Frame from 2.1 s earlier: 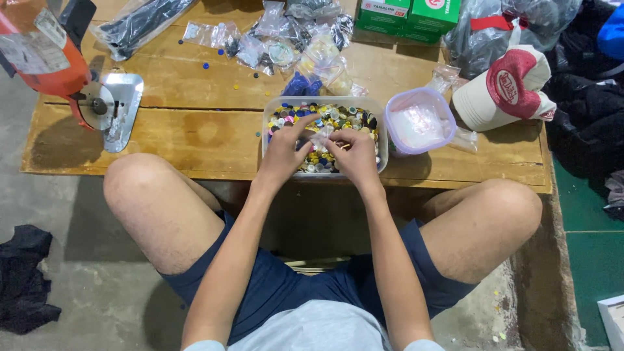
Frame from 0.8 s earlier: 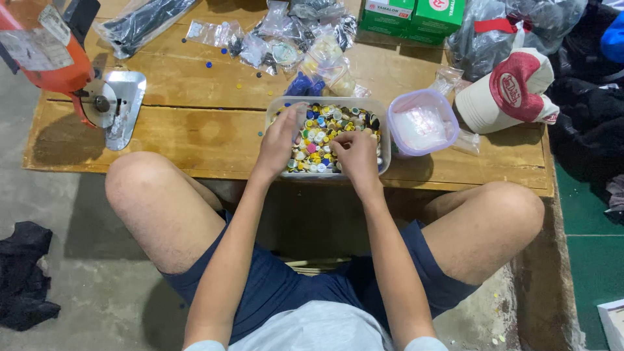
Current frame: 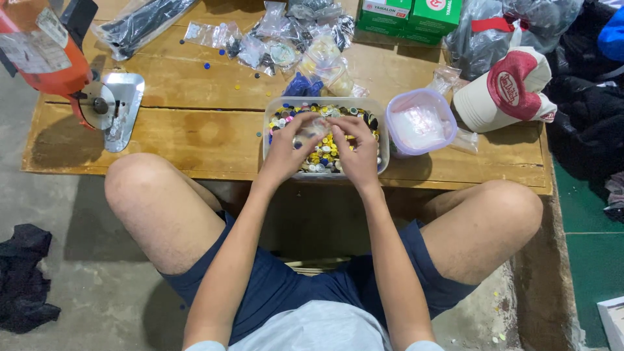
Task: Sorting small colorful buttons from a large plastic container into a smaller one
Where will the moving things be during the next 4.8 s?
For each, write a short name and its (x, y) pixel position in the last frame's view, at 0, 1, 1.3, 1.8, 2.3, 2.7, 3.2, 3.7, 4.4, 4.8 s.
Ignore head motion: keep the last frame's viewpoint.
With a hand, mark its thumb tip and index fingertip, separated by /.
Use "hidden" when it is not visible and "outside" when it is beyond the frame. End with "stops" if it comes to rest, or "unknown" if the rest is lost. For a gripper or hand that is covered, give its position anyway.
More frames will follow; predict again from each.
small clear plastic bag: (311, 131) (315, 140) (302, 121) (285, 119) (300, 122) (301, 126) (305, 128) (312, 135) stops
blue button: hidden hidden hidden hidden hidden (335, 163) (336, 148) (337, 131) hidden hidden
left hand: (324, 137)/(321, 115) (328, 152)/(327, 126) (301, 115)/(304, 108) (290, 111)/(292, 107) (310, 126)/(299, 111) (316, 128)/(307, 119) (320, 134)/(310, 119) (325, 141)/(320, 131) (324, 143)/(325, 125) (326, 145)/(328, 126)
right hand: (336, 125)/(329, 117) (330, 134)/(331, 130) (352, 124)/(345, 121) (343, 168)/(342, 165) (341, 164)/(340, 162) (340, 161)/(336, 157) (337, 159)/(333, 155) (341, 133)/(336, 127) (339, 133)/(327, 124) (336, 134)/(327, 128)

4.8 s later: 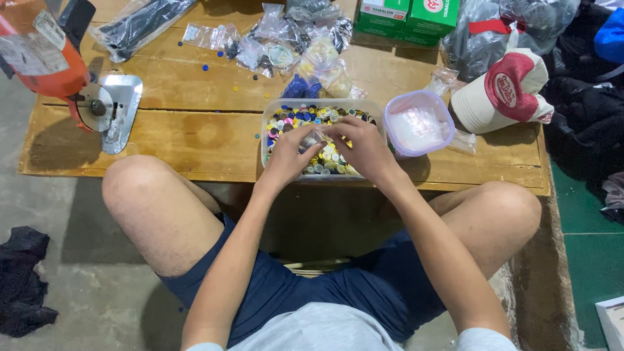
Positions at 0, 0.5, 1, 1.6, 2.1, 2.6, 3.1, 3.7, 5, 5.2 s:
small clear plastic bag: (313, 139) (313, 136) (299, 123) (301, 134) (290, 126) (306, 141) (306, 133) (304, 137) (307, 133) (314, 140)
left hand: (324, 146)/(326, 127) (321, 141)/(324, 123) (316, 124)/(303, 109) (314, 141)/(305, 139) (310, 124)/(302, 126) (319, 148)/(317, 141) (312, 142)/(312, 127) (314, 144)/(310, 141) (325, 143)/(319, 126) (333, 151)/(323, 133)
right hand: (334, 135)/(325, 129) (336, 131)/(322, 125) (348, 128)/(339, 122) (333, 148)/(335, 146) (334, 137)/(321, 125) (328, 164)/(328, 157) (340, 155)/(334, 153) (346, 144)/(340, 141) (333, 124)/(331, 115) (326, 126)/(326, 117)

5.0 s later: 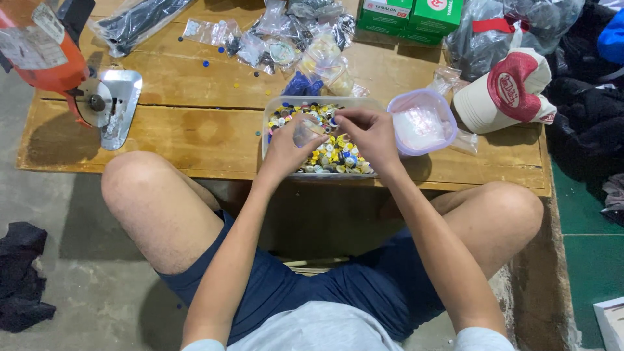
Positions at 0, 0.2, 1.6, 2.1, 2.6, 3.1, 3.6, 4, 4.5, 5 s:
left hand: (326, 142)/(320, 124) (334, 150)/(324, 132) (318, 137)/(303, 125) (321, 134)/(306, 123) (323, 148)/(316, 131) (320, 128)/(313, 120) (326, 138)/(311, 128) (317, 138)/(317, 127) (316, 130)/(309, 132) (318, 134)/(312, 137)
right hand: (334, 122)/(332, 114) (327, 125)/(328, 116) (328, 141)/(326, 135) (327, 135)/(325, 132) (331, 131)/(326, 123) (344, 126)/(338, 119) (348, 155)/(348, 156) (325, 139)/(323, 132) (322, 133)/(319, 125) (322, 138)/(320, 130)

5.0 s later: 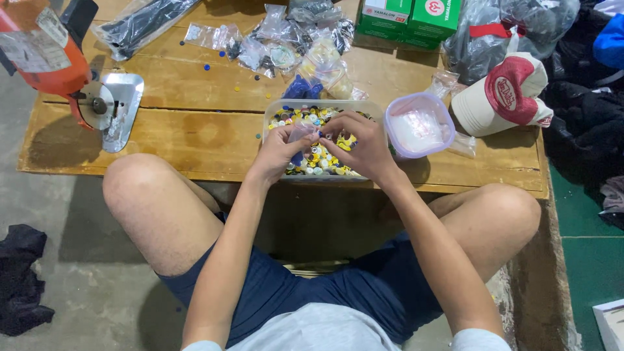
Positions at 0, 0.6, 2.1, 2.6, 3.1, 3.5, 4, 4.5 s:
blue button: hidden hidden hidden hidden (333, 124) (321, 129) hidden hidden
left hand: (319, 135)/(313, 138) (322, 142)/(318, 144) (317, 137)/(316, 135) (315, 138)/(315, 139) (318, 138)/(316, 138) (325, 148)/(320, 135) (324, 131)/(313, 138) (312, 124)/(314, 132)
right hand: (322, 139)/(321, 132) (324, 142)/(326, 138) (322, 135)/(325, 142) (320, 137)/(325, 141) (331, 124)/(335, 121) (324, 128)/(326, 123) (340, 138)/(339, 136) (350, 164)/(348, 154)

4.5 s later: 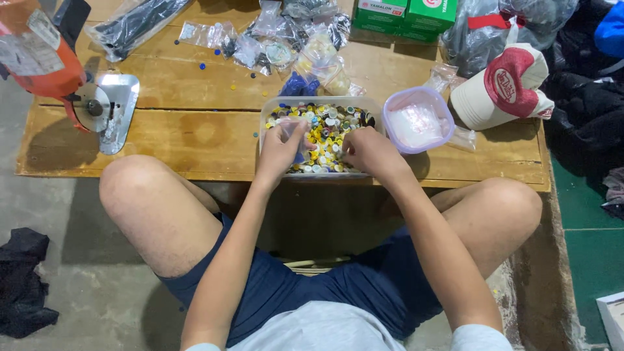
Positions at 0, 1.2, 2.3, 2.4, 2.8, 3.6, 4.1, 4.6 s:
small clear plastic bag: (295, 136) (307, 126) (311, 130) (311, 129) (304, 122) (323, 152) (321, 146) (301, 132)
left hand: (307, 122)/(310, 129) (323, 130)/(322, 124) (318, 137)/(321, 117) (320, 138)/(321, 115) (316, 125)/(314, 109) (321, 157)/(327, 148) (324, 144)/(329, 141) (316, 134)/(318, 130)
right hand: (347, 161)/(345, 151) (332, 137)/(331, 133) (328, 119)/(328, 114) (327, 121)/(327, 116) (337, 133)/(334, 128) (364, 147)/(359, 145) (354, 157)/(356, 158) (335, 136)/(327, 123)

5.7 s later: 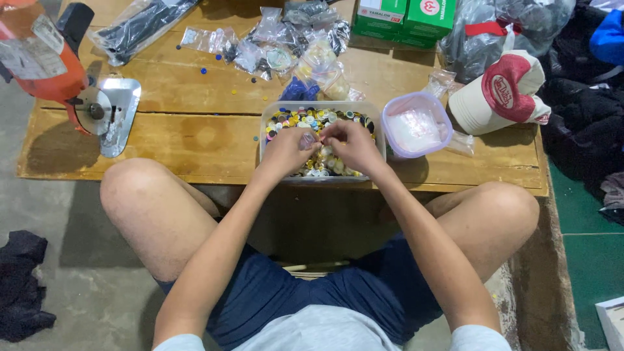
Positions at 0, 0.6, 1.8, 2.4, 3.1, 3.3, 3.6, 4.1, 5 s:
small clear plastic bag: (307, 142) (321, 159) (312, 146) (317, 151) (302, 135) (297, 131) (297, 132) (295, 126) (311, 135)
left hand: (318, 146)/(320, 143) (328, 164)/(333, 158) (320, 150)/(321, 148) (316, 151)/(320, 144) (322, 132)/(321, 129) (316, 127)/(317, 126) (319, 126)/(316, 130) (318, 112)/(314, 122) (313, 142)/(312, 131)
right hand: (329, 142)/(322, 138) (357, 160)/(352, 159) (353, 148)/(348, 149) (334, 156)/(332, 151) (322, 133)/(323, 133) (321, 136)/(321, 127) (318, 137)/(322, 125) (331, 125)/(325, 119) (323, 133)/(312, 119)

